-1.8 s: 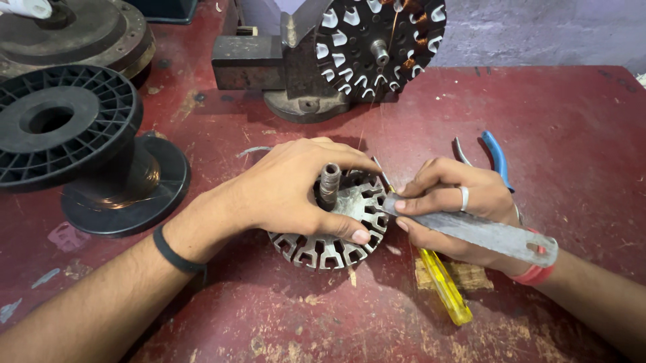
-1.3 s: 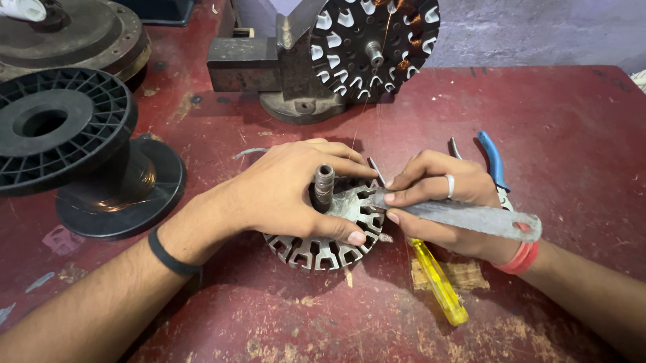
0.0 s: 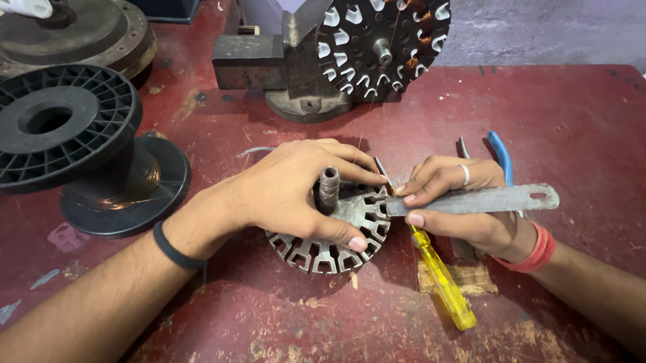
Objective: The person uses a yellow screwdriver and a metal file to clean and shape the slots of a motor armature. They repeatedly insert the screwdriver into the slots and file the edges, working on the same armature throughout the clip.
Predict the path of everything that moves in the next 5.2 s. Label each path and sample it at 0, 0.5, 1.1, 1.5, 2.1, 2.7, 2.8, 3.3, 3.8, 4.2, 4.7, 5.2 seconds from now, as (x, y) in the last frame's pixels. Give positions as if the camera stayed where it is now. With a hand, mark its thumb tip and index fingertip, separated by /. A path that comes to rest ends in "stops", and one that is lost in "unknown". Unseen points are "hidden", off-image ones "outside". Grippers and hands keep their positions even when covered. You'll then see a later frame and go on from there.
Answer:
bare slotted metal armature: (328, 218) (328, 217) (329, 217) (330, 215) (331, 215) (330, 215) (330, 214) (332, 216) (331, 215) (338, 220) (343, 219) (339, 224)
flat grey metal saw blade: (472, 202) (471, 204) (476, 206) (472, 206) (473, 216) (477, 219) (479, 215) (474, 218) (466, 227) (458, 239) (461, 165) (441, 144)
left hand: (356, 253)/(376, 181) (355, 253)/(377, 181) (356, 252)/(377, 182) (357, 252)/(379, 182) (360, 251)/(382, 181) (360, 250)/(381, 181) (361, 249)/(379, 181) (361, 251)/(380, 181) (364, 248)/(374, 177) (377, 249)/(380, 175) (384, 238)/(363, 160) (374, 250)/(357, 163)
right hand: (417, 222)/(411, 211) (415, 224)/(411, 212) (415, 221)/(412, 212) (412, 221)/(410, 211) (408, 223)/(410, 215) (409, 223)/(411, 215) (411, 221)/(414, 215) (408, 222)/(411, 214) (397, 226)/(400, 214) (393, 224)/(399, 212) (409, 178)/(407, 167) (396, 171)/(384, 186)

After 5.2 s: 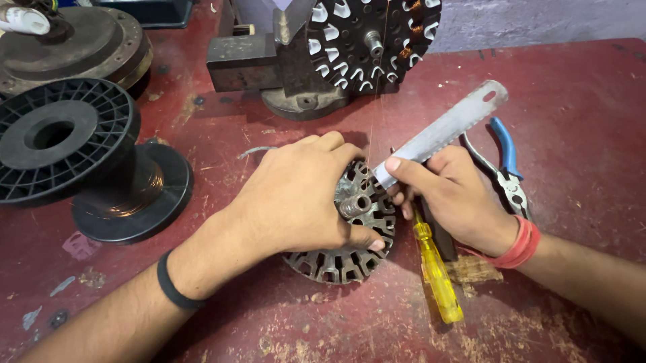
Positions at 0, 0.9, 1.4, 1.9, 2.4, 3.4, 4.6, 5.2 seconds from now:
flat grey metal saw blade: (441, 133) (444, 135) (442, 134) (442, 132) (445, 137) (452, 172) (417, 180) (418, 185)
left hand: (376, 246)/(355, 158) (377, 243)/(352, 158) (376, 244)/(350, 161) (375, 247)/(348, 163) (375, 248)/(349, 160) (376, 248)/(347, 152) (376, 235)/(342, 164) (376, 240)/(342, 166)
right hand: (396, 164)/(385, 179) (393, 167)/(391, 187) (390, 166)/(390, 188) (392, 167)/(388, 186) (391, 166)/(390, 186) (415, 159)/(398, 114) (382, 174)/(384, 153) (384, 183)/(373, 165)

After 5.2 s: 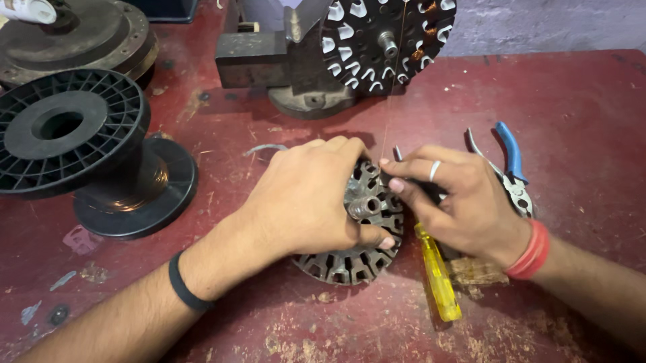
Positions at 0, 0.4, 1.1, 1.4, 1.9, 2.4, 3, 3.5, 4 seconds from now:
flat grey metal saw blade: (428, 189) (438, 176) (435, 179) (438, 178) (444, 177) (449, 188) (441, 230) (429, 237) (429, 244)
left hand: (386, 243)/(353, 168) (381, 254)/(356, 172) (380, 258)/(361, 172) (379, 258)/(358, 174) (380, 258)/(361, 176) (382, 252)/(374, 167) (385, 247)/(372, 163) (383, 249)/(370, 171) (385, 244)/(368, 160)
right hand: (394, 186)/(383, 168) (409, 186)/(398, 172) (406, 192)/(391, 181) (406, 196)/(396, 181) (409, 198)/(397, 180) (414, 197)/(406, 174) (403, 227)/(388, 196) (406, 232)/(387, 197) (399, 229)/(384, 197)

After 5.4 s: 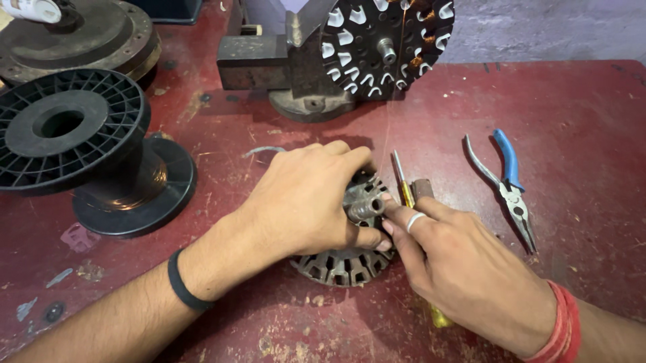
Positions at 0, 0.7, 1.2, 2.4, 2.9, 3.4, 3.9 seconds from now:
flat grey metal saw blade: (420, 252) (420, 239) (428, 246) (426, 241) (430, 246) (423, 239) (420, 236)
right hand: (389, 231)/(382, 205) (402, 231)/(385, 198) (394, 224)/(379, 195) stops

